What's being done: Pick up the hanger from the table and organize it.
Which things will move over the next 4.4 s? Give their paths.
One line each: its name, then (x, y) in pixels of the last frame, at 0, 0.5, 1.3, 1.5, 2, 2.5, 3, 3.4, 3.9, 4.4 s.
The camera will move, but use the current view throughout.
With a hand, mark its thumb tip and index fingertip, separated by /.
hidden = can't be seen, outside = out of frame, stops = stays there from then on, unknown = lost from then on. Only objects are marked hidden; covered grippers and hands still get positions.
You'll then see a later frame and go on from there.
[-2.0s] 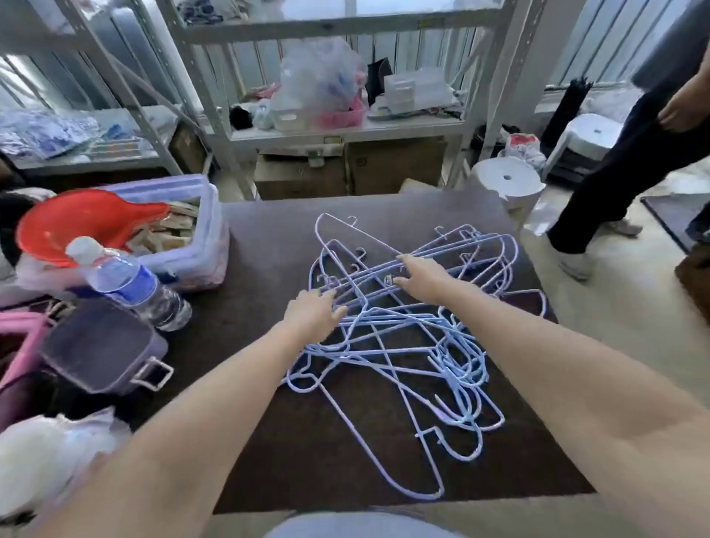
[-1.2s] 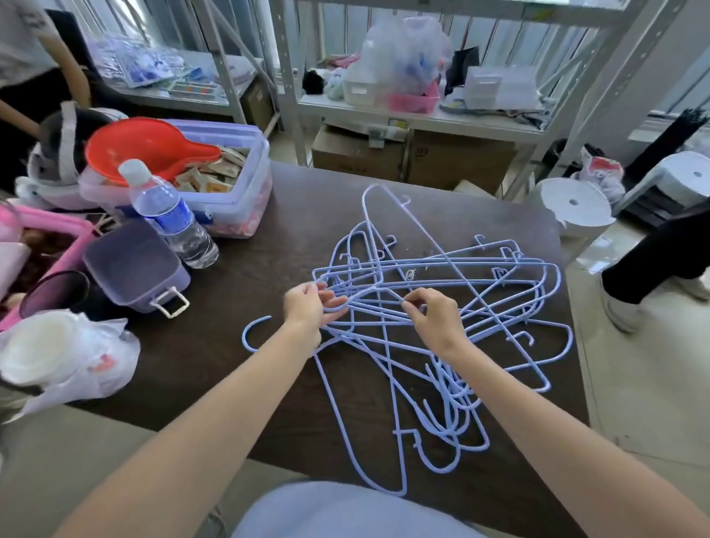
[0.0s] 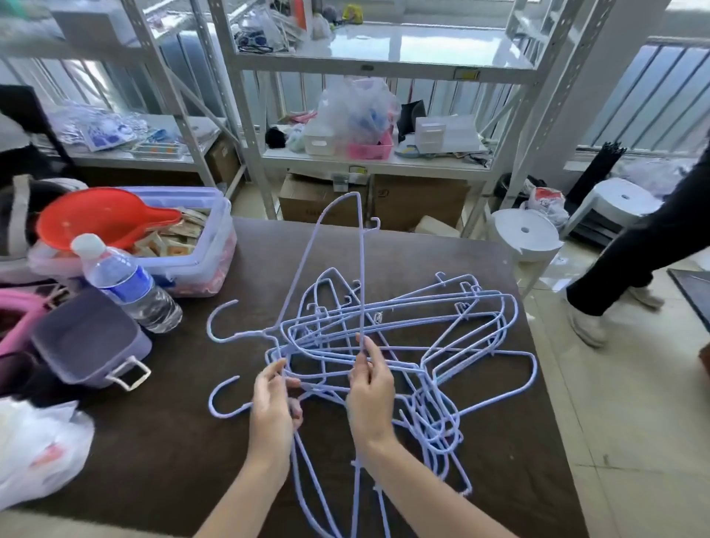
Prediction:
bunch of light blue hangers: (410, 338) (399, 346) (380, 354) (378, 364) (376, 382) (385, 380) (376, 366) (372, 408) (365, 386) (413, 387)
single light blue hanger: (316, 338) (261, 358) (192, 365) (187, 355) (360, 348) hidden hidden hidden hidden hidden
left hand: (276, 373)/(287, 360) (217, 377)/(237, 366) (140, 391)/(162, 370) (139, 379)/(163, 359) (346, 396)/(357, 379) (303, 399)/(295, 400) (332, 459)/(333, 451) (300, 502)/(290, 488) (288, 460)/(279, 462) (380, 490)/(365, 491)
right hand: (354, 353)/(354, 329) (401, 349)/(403, 331) (338, 332)/(339, 347) (332, 349)/(323, 361) (386, 317)/(379, 324) (407, 335)/(411, 337) (385, 316)/(391, 312) (378, 357)/(391, 357) (375, 334)/(379, 349) (390, 338)/(385, 318)

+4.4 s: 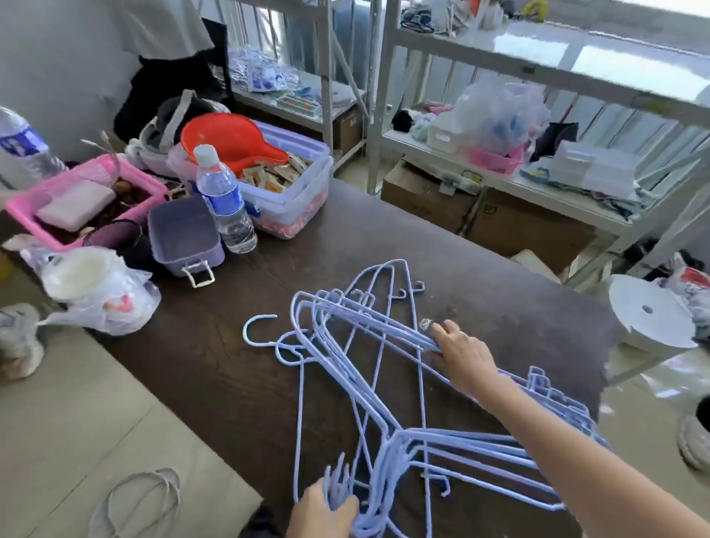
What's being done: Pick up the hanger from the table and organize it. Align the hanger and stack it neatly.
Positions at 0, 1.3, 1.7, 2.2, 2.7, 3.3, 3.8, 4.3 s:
bunch of light blue hangers: (427, 405) (368, 368) (365, 357) (333, 358) (338, 360) (374, 312) (377, 338) (375, 350)
left hand: (350, 482)/(337, 474) (293, 341)/(284, 339) (282, 310)/(277, 306) (260, 323)/(257, 316) (310, 385)/(309, 402) (337, 320)/(333, 300) (323, 317)/(352, 293) (325, 367)/(339, 339)
right hand: (426, 347)/(429, 326) (407, 370)/(425, 365) (406, 357)/(415, 367) (367, 364)/(389, 367) (376, 364)/(379, 369) (394, 338)/(395, 338) (487, 404)/(621, 414) (405, 383)/(413, 346)

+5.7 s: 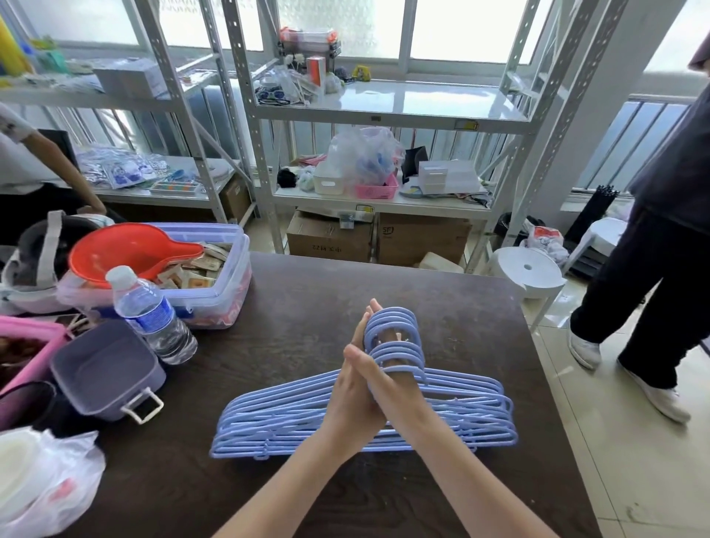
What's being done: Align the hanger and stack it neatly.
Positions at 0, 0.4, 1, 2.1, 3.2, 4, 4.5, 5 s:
bunch of light blue hangers: hidden (366, 411) (370, 408) (368, 434) stops

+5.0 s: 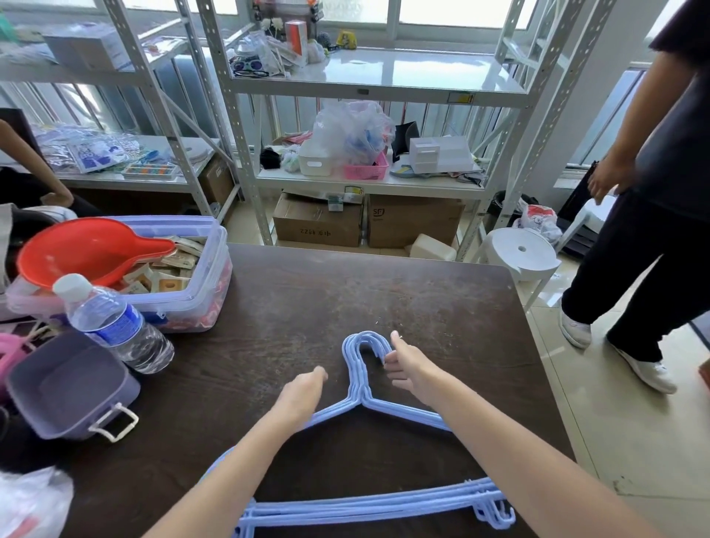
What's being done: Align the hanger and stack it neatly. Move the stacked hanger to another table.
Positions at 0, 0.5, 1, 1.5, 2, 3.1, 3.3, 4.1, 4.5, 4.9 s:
bunch of light blue hangers: (362, 441) (357, 436) (359, 436) (360, 438) (364, 442) outside outside (694, 141) (574, 94) (462, 75)
left hand: (324, 373)/(336, 386) (357, 329)/(378, 355) (304, 425)/(306, 409) (328, 426)/(314, 423) (337, 410)/(314, 437) outside outside (641, 118)/(614, 142) (538, 84)/(529, 104) (449, 58)/(429, 91)
right hand: (389, 332)/(377, 359) (359, 324)/(335, 365) (402, 419)/(406, 401) (386, 417)/(411, 415) (388, 410)/(415, 426) outside outside (681, 122)/(692, 138) (570, 78)/(567, 97) (450, 65)/(461, 76)

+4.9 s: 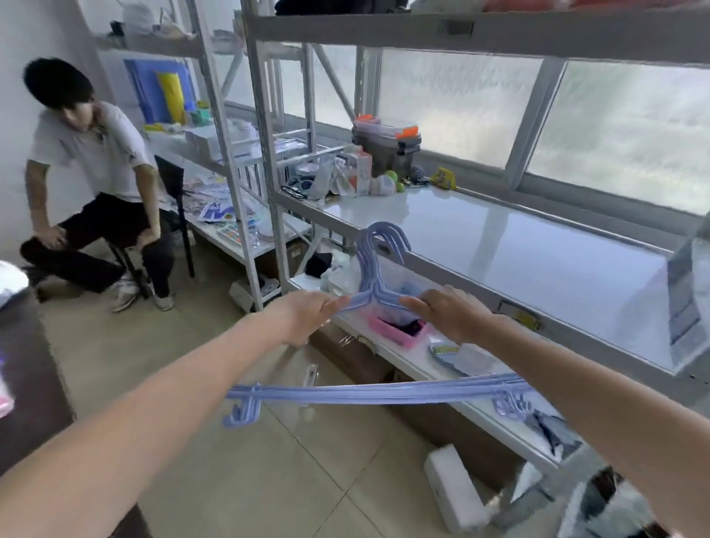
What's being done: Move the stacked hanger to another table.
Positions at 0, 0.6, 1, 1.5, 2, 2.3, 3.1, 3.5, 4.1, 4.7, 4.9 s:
bunch of light blue hangers: (375, 333) (292, 232) (289, 209) (311, 202) (348, 215) (385, 214) (491, 227) (512, 240) (471, 223) (446, 207) (452, 209)
left hand: (355, 297)/(322, 327) (273, 208)/(255, 230) (277, 186)/(266, 205) (311, 178)/(301, 189) (353, 196)/(338, 204) (387, 192)/(370, 199) (480, 205)/(471, 215) (502, 215)/(487, 226) (460, 202)/(453, 211) (445, 190)/(425, 194) (451, 193)/(431, 197)
right hand: (397, 296)/(431, 316) (303, 205)/(327, 223) (302, 190)/(320, 202) (332, 190)/(337, 206) (366, 201)/(377, 221) (403, 200)/(414, 226) (511, 207)/(524, 231) (538, 221)/(550, 249) (492, 203)/(503, 230) (466, 193)/(474, 217) (472, 198)/(480, 218)

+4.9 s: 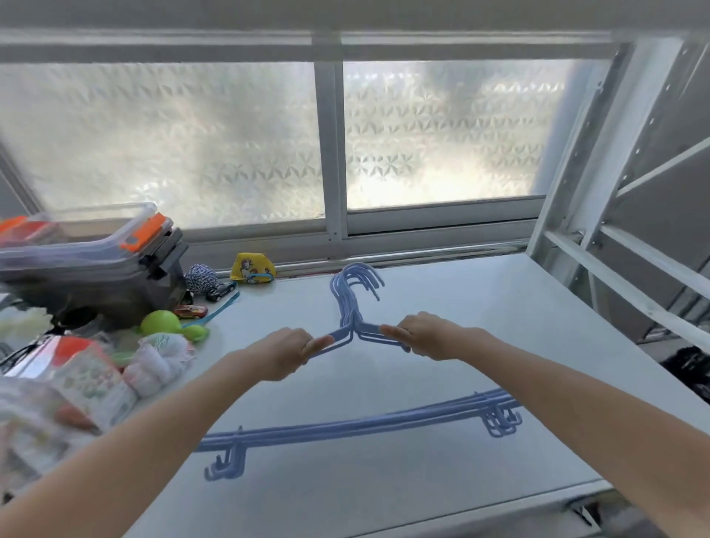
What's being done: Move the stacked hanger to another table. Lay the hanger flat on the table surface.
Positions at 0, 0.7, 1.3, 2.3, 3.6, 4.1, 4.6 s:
bunch of light blue hangers: (357, 364) (477, 423) (469, 417) (382, 399) (387, 396) (383, 400) (380, 399)
left hand: (333, 334)/(303, 363) (446, 391)/(413, 430) (436, 384)/(409, 423) (334, 393)/(326, 391) (260, 429)/(249, 419) (236, 438)/(225, 435) (214, 476)/(208, 468)
right hand: (375, 327)/(406, 351) (492, 379)/(529, 405) (481, 371)/(517, 397) (426, 375)/(431, 369) (498, 385)/(508, 378) (489, 381)/(510, 381) (525, 408)/(523, 393)

